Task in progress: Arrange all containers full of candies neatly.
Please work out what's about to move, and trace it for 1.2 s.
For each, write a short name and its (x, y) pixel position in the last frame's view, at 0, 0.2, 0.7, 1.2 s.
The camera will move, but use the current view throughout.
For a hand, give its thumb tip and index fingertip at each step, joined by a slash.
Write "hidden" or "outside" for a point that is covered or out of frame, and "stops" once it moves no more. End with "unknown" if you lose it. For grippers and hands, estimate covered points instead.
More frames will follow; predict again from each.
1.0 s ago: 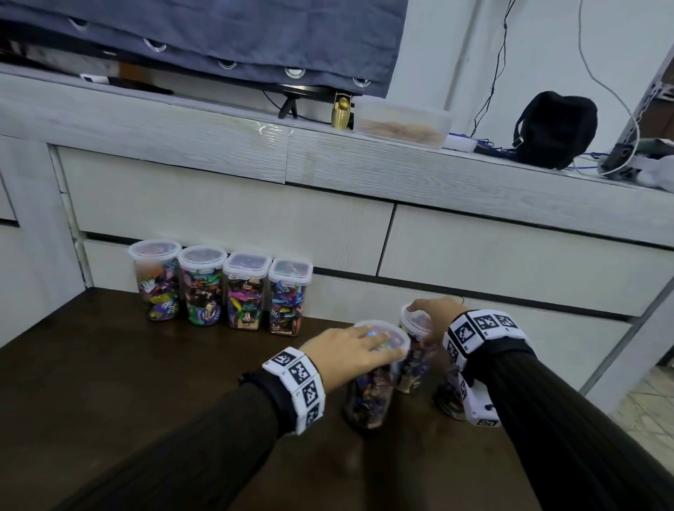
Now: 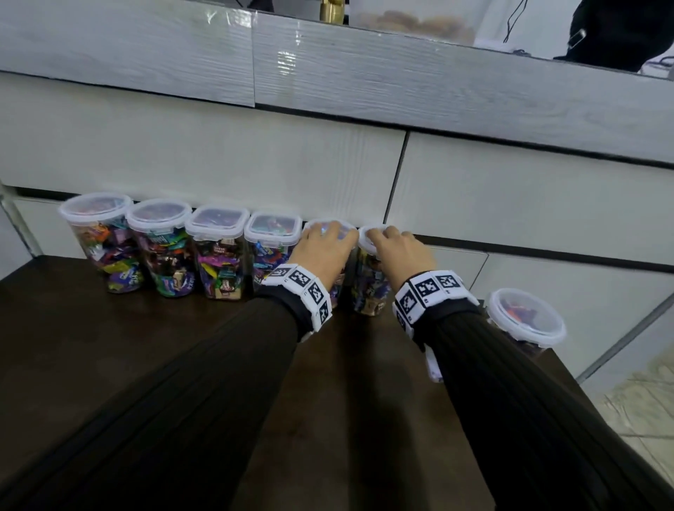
round clear candy container with white lid: (518, 333) (518, 333) (498, 350) (453, 328)
left hand: (333, 250)/(346, 230) (336, 274)/(351, 232) (342, 448)/(334, 393) (325, 499)/(312, 413)
right hand: (387, 258)/(372, 231) (394, 270)/(388, 231) (515, 356)/(520, 308) (481, 334)/(471, 290)

